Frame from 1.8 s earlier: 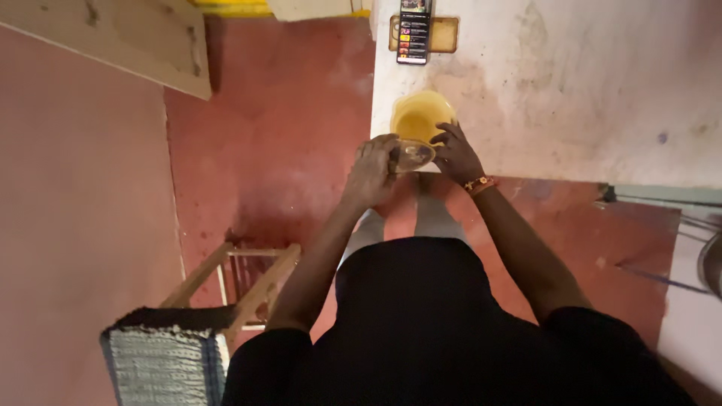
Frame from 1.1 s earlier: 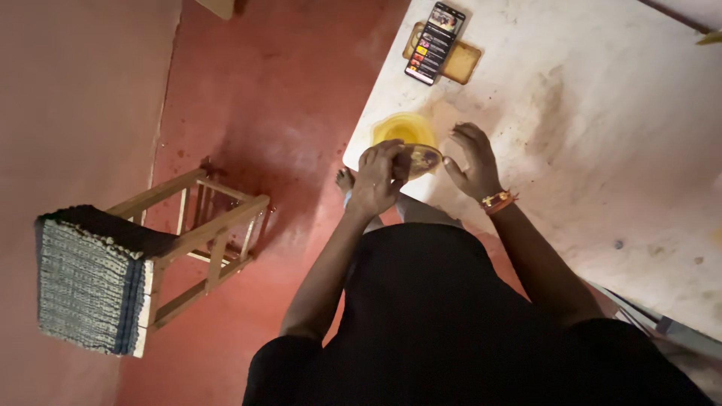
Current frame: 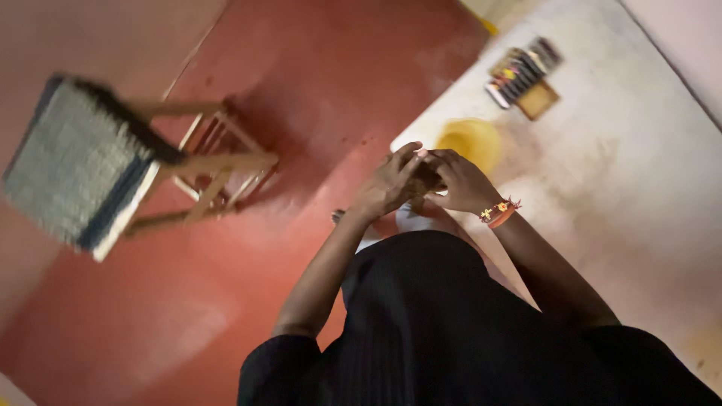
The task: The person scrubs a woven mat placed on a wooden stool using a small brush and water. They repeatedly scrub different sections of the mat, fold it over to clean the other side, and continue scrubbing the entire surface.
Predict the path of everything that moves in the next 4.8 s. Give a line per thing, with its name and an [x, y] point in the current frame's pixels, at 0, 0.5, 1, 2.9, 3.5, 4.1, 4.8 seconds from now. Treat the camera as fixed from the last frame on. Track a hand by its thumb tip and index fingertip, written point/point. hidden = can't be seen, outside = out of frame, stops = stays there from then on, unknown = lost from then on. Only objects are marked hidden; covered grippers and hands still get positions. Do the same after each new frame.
small oval scrub brush: [424, 177] [362, 182] [253, 138] [159, 143] [144, 125] [100, 137] [154, 131]
left hand: [421, 187]/[425, 149] [325, 222]/[301, 184] [209, 243]/[177, 219] [138, 227]/[106, 192] [141, 226]/[111, 190] [141, 225]/[115, 190] [147, 224]/[121, 188]
right hand: [426, 195]/[424, 155] [363, 199]/[363, 162] [258, 152]/[249, 122] [143, 133]/[169, 129] [129, 114]/[142, 119] [82, 123]/[88, 129] [142, 126]/[158, 132]

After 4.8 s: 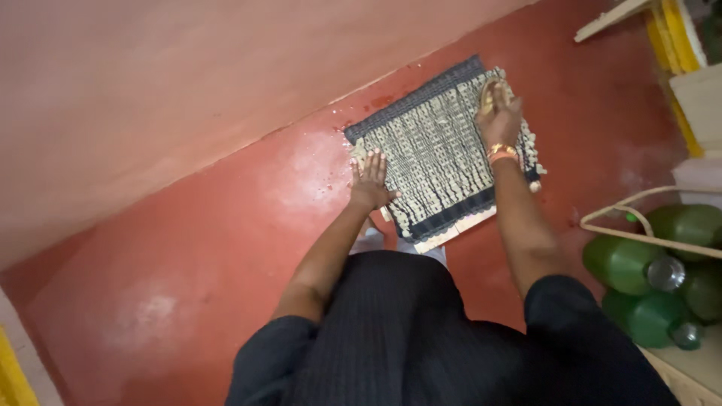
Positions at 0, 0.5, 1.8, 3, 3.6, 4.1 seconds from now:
small oval scrub brush: [493, 98] [507, 120] [384, 129] [440, 117] [479, 143] [472, 172]
left hand: [401, 195]/[380, 156] [402, 195]/[381, 157] [392, 197]/[371, 172] [403, 198]/[390, 173] [395, 205]/[387, 176] [384, 209]/[383, 181]
right hand: [488, 91]/[489, 101] [501, 110]/[492, 117] [388, 146]/[387, 122] [435, 131]/[433, 109] [465, 156]/[474, 138] [456, 168]/[462, 159]

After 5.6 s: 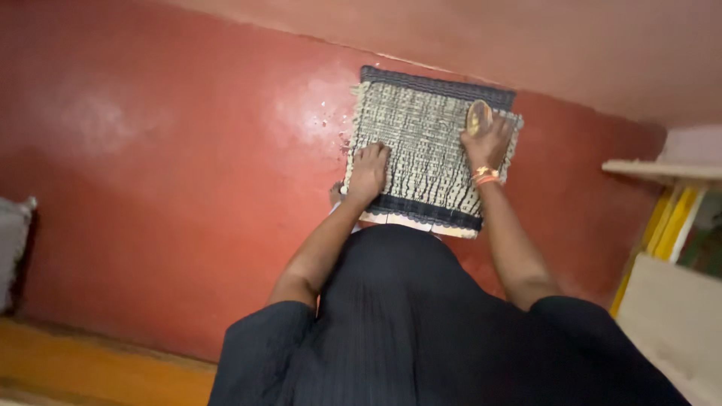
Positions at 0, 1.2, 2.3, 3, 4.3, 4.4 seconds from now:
small oval scrub brush: [479, 120] [377, 177] [506, 186] [464, 138] [393, 158] [395, 154]
left hand: [381, 163]/[387, 148] [363, 221]/[372, 216] [379, 227]/[377, 194] [364, 216]/[365, 187] [363, 211]/[371, 191] [363, 211]/[370, 192]
right hand: [462, 132]/[480, 107] [376, 195]/[377, 161] [490, 186]/[516, 182] [438, 139]/[461, 133] [381, 165]/[404, 150] [381, 167]/[404, 148]

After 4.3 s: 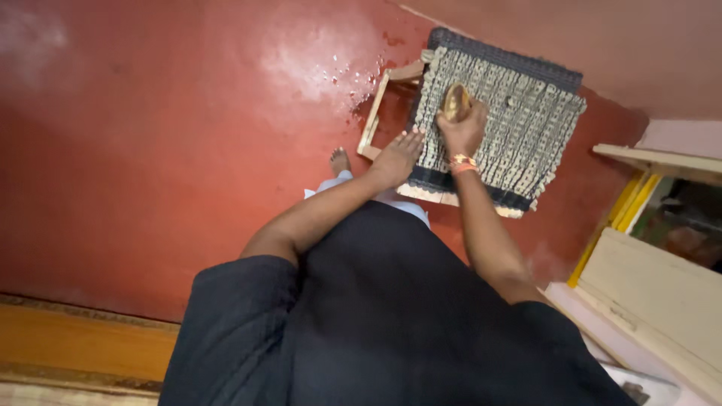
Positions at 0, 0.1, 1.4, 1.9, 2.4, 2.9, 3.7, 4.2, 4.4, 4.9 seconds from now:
small oval scrub brush: [456, 104] [459, 99] [396, 123] [488, 116] [482, 144] [454, 136] [511, 89] [481, 141] [496, 117] [473, 151]
left hand: [411, 158]/[421, 138] [411, 158]/[420, 139] [375, 117]/[375, 81] [385, 126]/[397, 96] [383, 127]/[391, 98] [419, 144]/[445, 120] [503, 99]/[521, 64] [471, 154]/[494, 132] [484, 120]/[510, 111] [468, 160]/[494, 142]
right hand: [441, 110]/[469, 96] [442, 112]/[469, 94] [392, 130]/[399, 106] [479, 113]/[490, 107] [465, 153]/[500, 136] [439, 147]/[474, 119] [467, 219]/[497, 212] [480, 204]/[508, 194] [475, 203]/[502, 190] [465, 182]/[503, 155]

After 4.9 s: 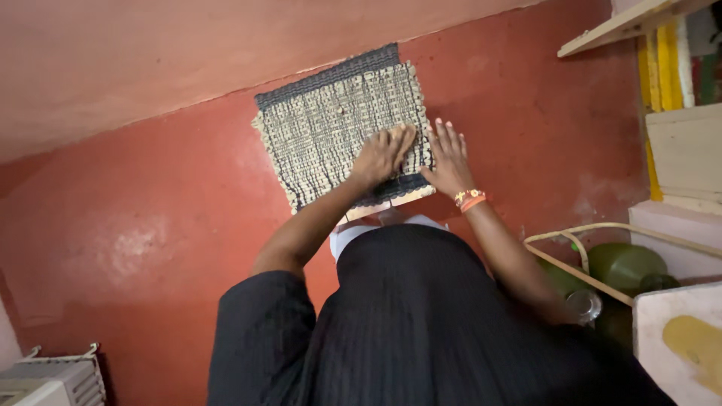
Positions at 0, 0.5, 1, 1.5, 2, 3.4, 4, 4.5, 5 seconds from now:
small oval scrub brush: [400, 144] [390, 100] [401, 129] [379, 172] [294, 186] [318, 181] [357, 99] [272, 77] [290, 139]
left hand: [403, 153]/[410, 125] [394, 114]/[392, 85] [398, 139]/[411, 116] [381, 184]/[389, 157] [283, 192]/[284, 152] [278, 188]/[269, 164] [284, 175]/[269, 148] [286, 170]/[262, 159] [290, 165]/[264, 157]
right hand: [421, 169]/[430, 128] [424, 176]/[448, 131] [425, 184]/[445, 141] [399, 195]/[405, 156] [301, 207]/[299, 168] [315, 182]/[317, 169] [348, 108]/[362, 84] [274, 91]/[271, 55] [299, 152]/[286, 130]

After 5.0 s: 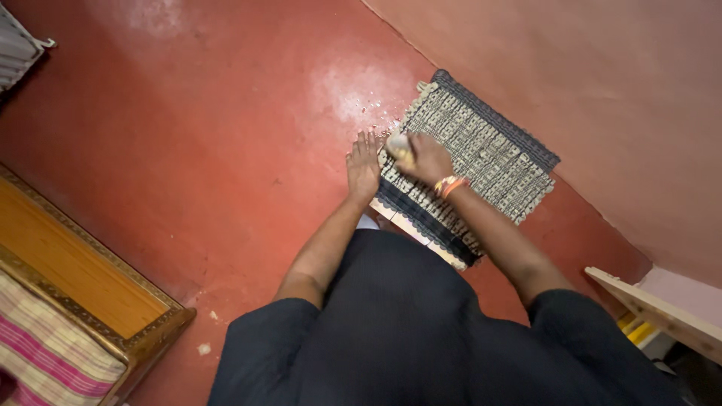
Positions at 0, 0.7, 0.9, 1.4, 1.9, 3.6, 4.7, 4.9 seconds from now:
small oval scrub brush: [400, 150] [450, 144] [488, 125] [498, 149] [419, 111] [343, 178] [467, 196] [413, 189]
left hand: [374, 155]/[368, 130] [381, 160]/[393, 137] [387, 158]/[402, 138] [378, 152]/[393, 132] [364, 163]/[386, 153] [343, 151]/[367, 133] [362, 164]/[374, 138] [365, 171]/[370, 135]
right hand: [395, 165]/[406, 141] [440, 156]/[456, 141] [471, 128]/[498, 121] [483, 148]/[509, 138] [402, 119]/[434, 109] [341, 179]/[365, 178] [448, 193]/[476, 190] [409, 196]/[428, 180]

